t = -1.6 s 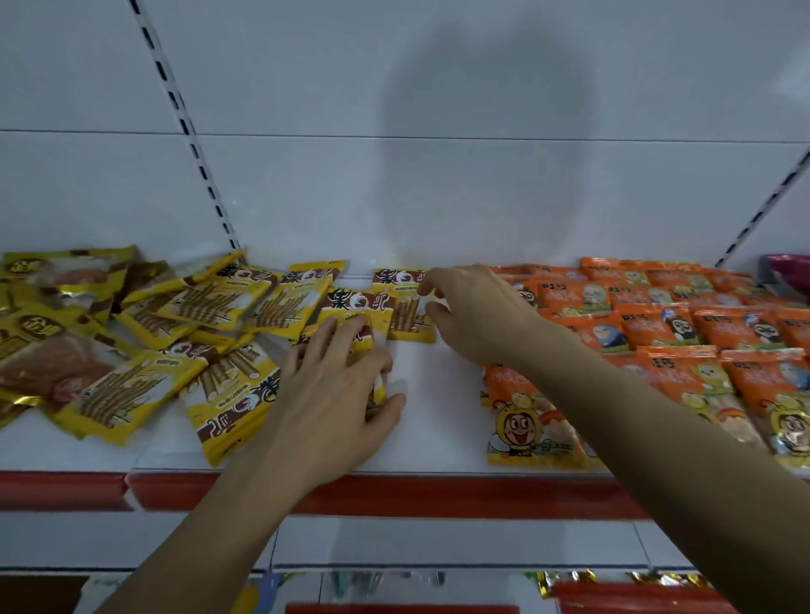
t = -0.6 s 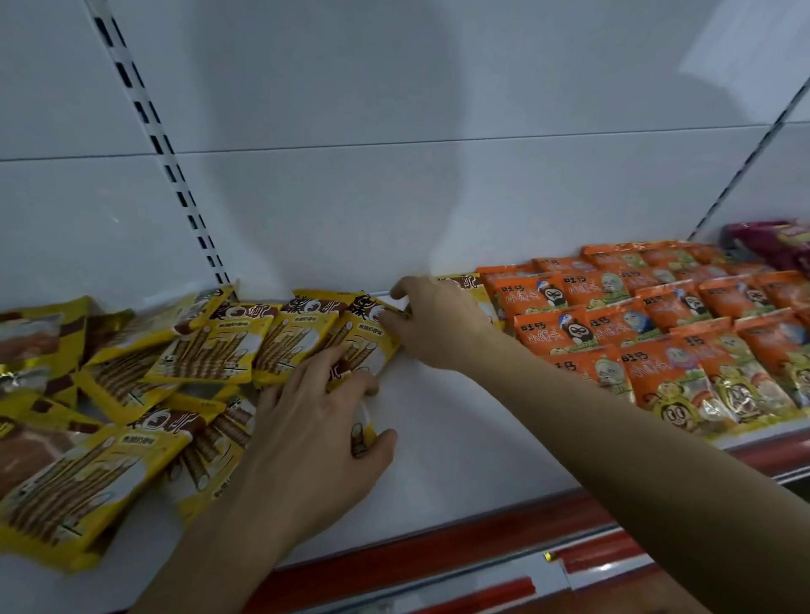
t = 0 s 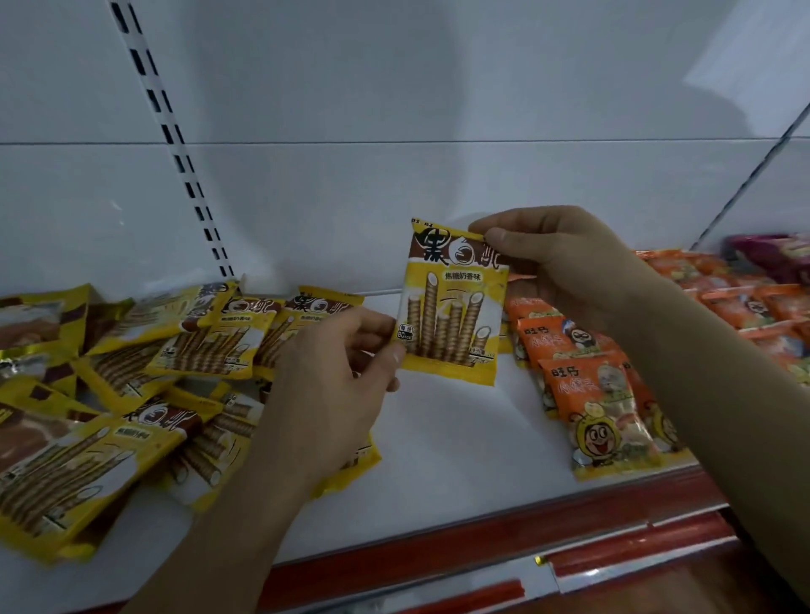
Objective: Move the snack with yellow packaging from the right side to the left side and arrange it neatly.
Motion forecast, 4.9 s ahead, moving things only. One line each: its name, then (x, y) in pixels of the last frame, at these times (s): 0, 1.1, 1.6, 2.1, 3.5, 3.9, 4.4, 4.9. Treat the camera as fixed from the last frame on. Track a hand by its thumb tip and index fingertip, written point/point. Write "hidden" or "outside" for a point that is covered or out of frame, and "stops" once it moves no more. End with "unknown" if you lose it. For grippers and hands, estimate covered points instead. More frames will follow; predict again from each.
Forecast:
yellow wafer roll packet: (453, 301) (487, 348) (471, 331) stops
yellow wafer roll packet: (297, 324) (297, 324) (301, 324) (380, 286) (505, 400) (509, 403) (504, 409) (504, 409)
yellow wafer roll packet: (352, 458) (352, 458) (352, 458) (352, 458) (352, 458) (352, 458) (352, 458) (317, 422)
left hand: (396, 342)/(402, 326) (454, 371)/(455, 367) (351, 370)/(348, 364) (339, 319)/(340, 293) (489, 419)/(477, 436) (488, 423)/(475, 442) (467, 413)/(452, 427) (316, 407)/(298, 421)
right hand: (490, 244)/(472, 241) (481, 280)/(474, 282) (338, 303)/(341, 291) (425, 254)/(434, 232) (497, 322)/(494, 322) (497, 323)/(495, 324) (482, 319)/(476, 315) (319, 341)/(323, 352)

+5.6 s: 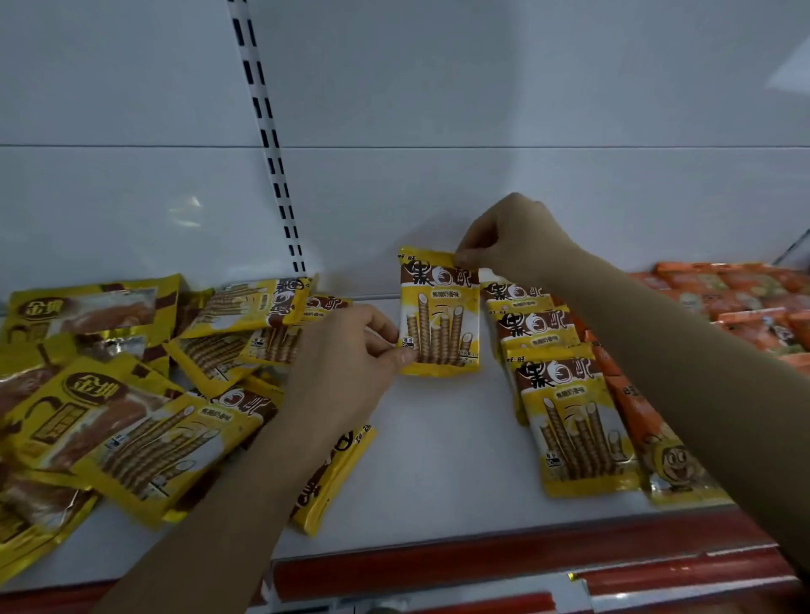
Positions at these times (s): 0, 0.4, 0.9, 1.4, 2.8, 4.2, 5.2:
yellow wafer roll packet: (439, 313) (451, 327) (445, 306) stops
yellow wafer roll packet: (329, 475) (329, 475) (329, 475) (304, 468) (452, 355) (435, 335) (435, 335)
yellow wafer roll packet: (289, 335) (289, 335) (289, 335) (289, 335) (289, 335) (316, 317) (406, 374)
left hand: (412, 346)/(395, 340) (429, 347)/(412, 347) (408, 316)/(397, 314) (298, 423)/(315, 411) (410, 391)/(411, 401) (272, 382)/(277, 395) (332, 389)/(335, 365)
right hand: (459, 255)/(459, 258) (463, 272)/(459, 277) (438, 280)/(453, 286) (327, 428)/(341, 419) (472, 283)/(465, 284) (350, 323)/(343, 313) (479, 313)/(469, 320)

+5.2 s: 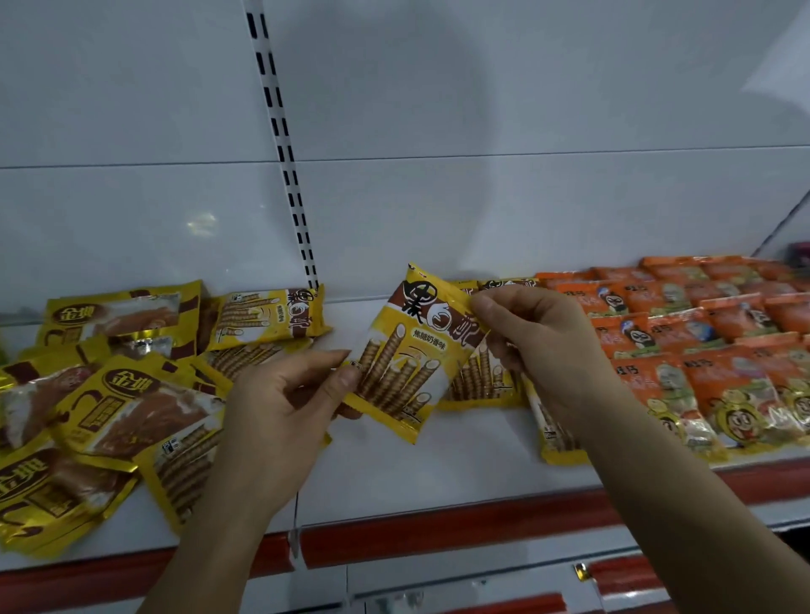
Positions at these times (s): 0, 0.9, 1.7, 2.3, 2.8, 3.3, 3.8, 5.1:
yellow wafer roll packet: (415, 354) (486, 403) (472, 407) stops
yellow wafer roll packet: (187, 466) (187, 466) (265, 445) (319, 395) (372, 324) (380, 324) (355, 300) (355, 300)
yellow wafer roll packet: (266, 317) (266, 317) (266, 317) (266, 317) (266, 317) (266, 317) (264, 315) (366, 333)
left hand: (349, 371)/(351, 350) (453, 440)/(448, 453) (239, 419)/(223, 398) (212, 412)/(217, 403) (334, 356)/(321, 352) (351, 348)/(341, 351) (303, 335)/(297, 344) (314, 365)/(317, 356)
right hand: (478, 301)/(469, 309) (482, 325)/(481, 325) (307, 396)/(322, 385) (360, 333)/(354, 355) (410, 270)/(402, 272) (408, 272)/(401, 277) (306, 309)/(310, 292) (402, 283)/(401, 262)

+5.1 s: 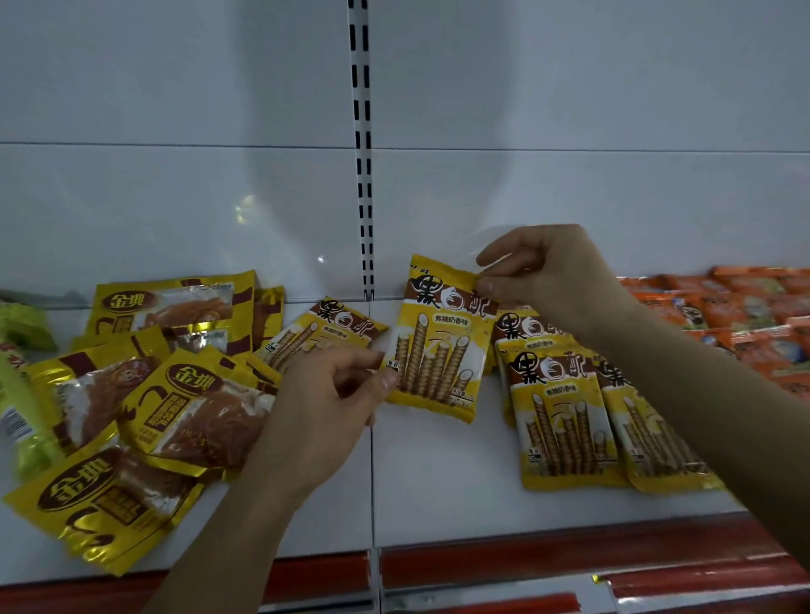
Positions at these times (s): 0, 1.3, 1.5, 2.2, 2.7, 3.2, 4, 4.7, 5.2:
yellow wafer roll packet: (316, 339) (324, 342) (315, 340) (381, 361) (453, 410) (463, 419) (441, 432) stops
gold-edged meat snack pouch: (202, 411) (202, 411) (202, 411) (202, 411) (202, 411) (202, 411) (202, 411) (189, 455) (153, 407)
left hand: (386, 370)/(385, 359) (301, 360)/(301, 360) (271, 361)/(272, 358) (323, 377)/(331, 361) (417, 434)/(407, 437) (434, 447)/(419, 461) (302, 416)/(301, 397) (144, 409)/(138, 387) (99, 362)/(77, 325)
right hand: (481, 286)/(481, 263) (335, 330)/(348, 300) (342, 317)/(340, 282) (432, 294)/(427, 291) (464, 320)/(491, 327) (469, 335)/(479, 337) (415, 356)/(414, 349) (272, 426)/(291, 371) (309, 424)/(316, 380)

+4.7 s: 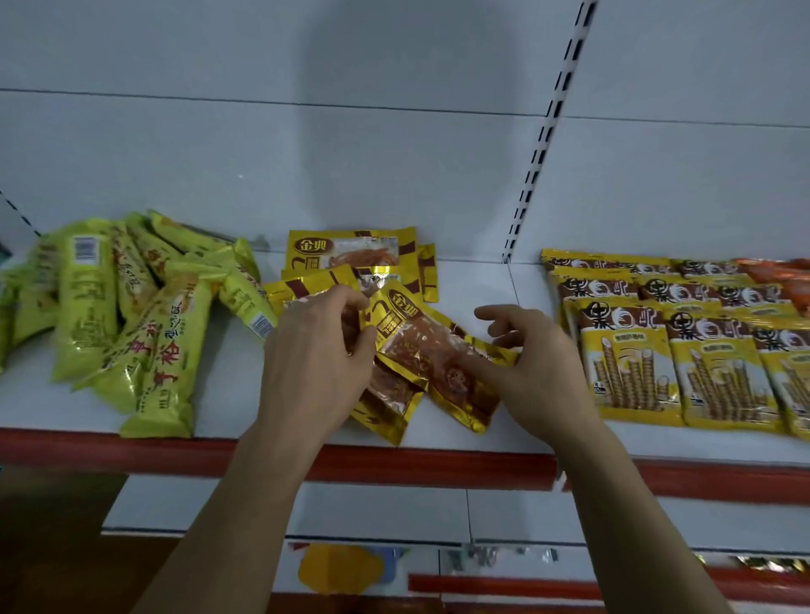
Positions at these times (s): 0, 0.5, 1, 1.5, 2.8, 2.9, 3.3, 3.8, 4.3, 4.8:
gold-edged meat snack pouch: (433, 354) (415, 310) (466, 267) (524, 243) (483, 265) stops
gold-edged meat snack pouch: (380, 399) (380, 399) (380, 399) (380, 399) (380, 399) (348, 367) (367, 349) (470, 239) (499, 274) (503, 296)
left hand: (374, 322)/(370, 305) (353, 279)/(344, 247) (372, 270)/(391, 264) (457, 275)/(461, 290) (371, 279)/(378, 250) (371, 294)/(375, 254) (387, 300)/(383, 250) (393, 242)/(386, 224) (437, 274)/(441, 257) (447, 292)/(448, 276)
right hand: (462, 352)/(475, 309) (499, 351)/(509, 314) (537, 285)/(564, 249) (560, 220)/(588, 182) (390, 318)/(411, 302) (388, 325)/(410, 306) (431, 309)/(436, 309) (559, 268)/(558, 248) (553, 291)/(550, 285) (554, 307)/(551, 301)

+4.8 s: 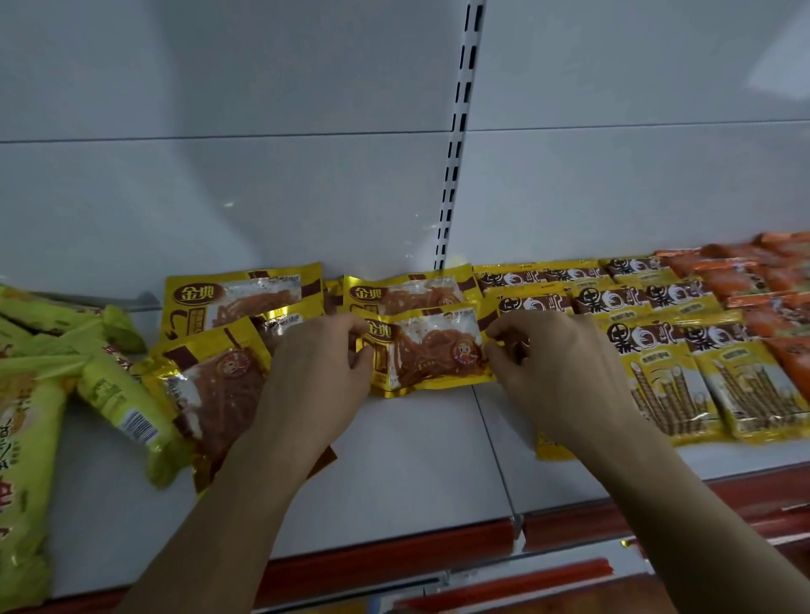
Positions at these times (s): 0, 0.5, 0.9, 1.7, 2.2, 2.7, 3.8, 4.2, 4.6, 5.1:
gold-edged meat snack pouch: (221, 399) (221, 399) (253, 455) (230, 446) (326, 375) (429, 362) (434, 429) stops
gold-edged meat snack pouch: (289, 319) (289, 319) (289, 319) (289, 319) (289, 319) (289, 319) (289, 319) (289, 319) (293, 373) (262, 361)
left hand: (371, 337)/(371, 317) (383, 360)/(371, 331) (301, 350)/(295, 316) (221, 351)/(207, 290) (246, 383)/(237, 338) (323, 340)/(296, 366) (360, 403)/(343, 422) (376, 418)/(351, 432) (297, 351)/(288, 318) (272, 347)/(260, 312)
right hand: (489, 340)/(485, 332) (486, 343)/(484, 338) (395, 375)/(400, 375) (240, 377)/(280, 296) (411, 331)/(460, 309) (522, 302)/(544, 300) (501, 391)/(530, 387) (536, 409)/(542, 394) (461, 343)/(463, 324) (339, 269)/(336, 263)

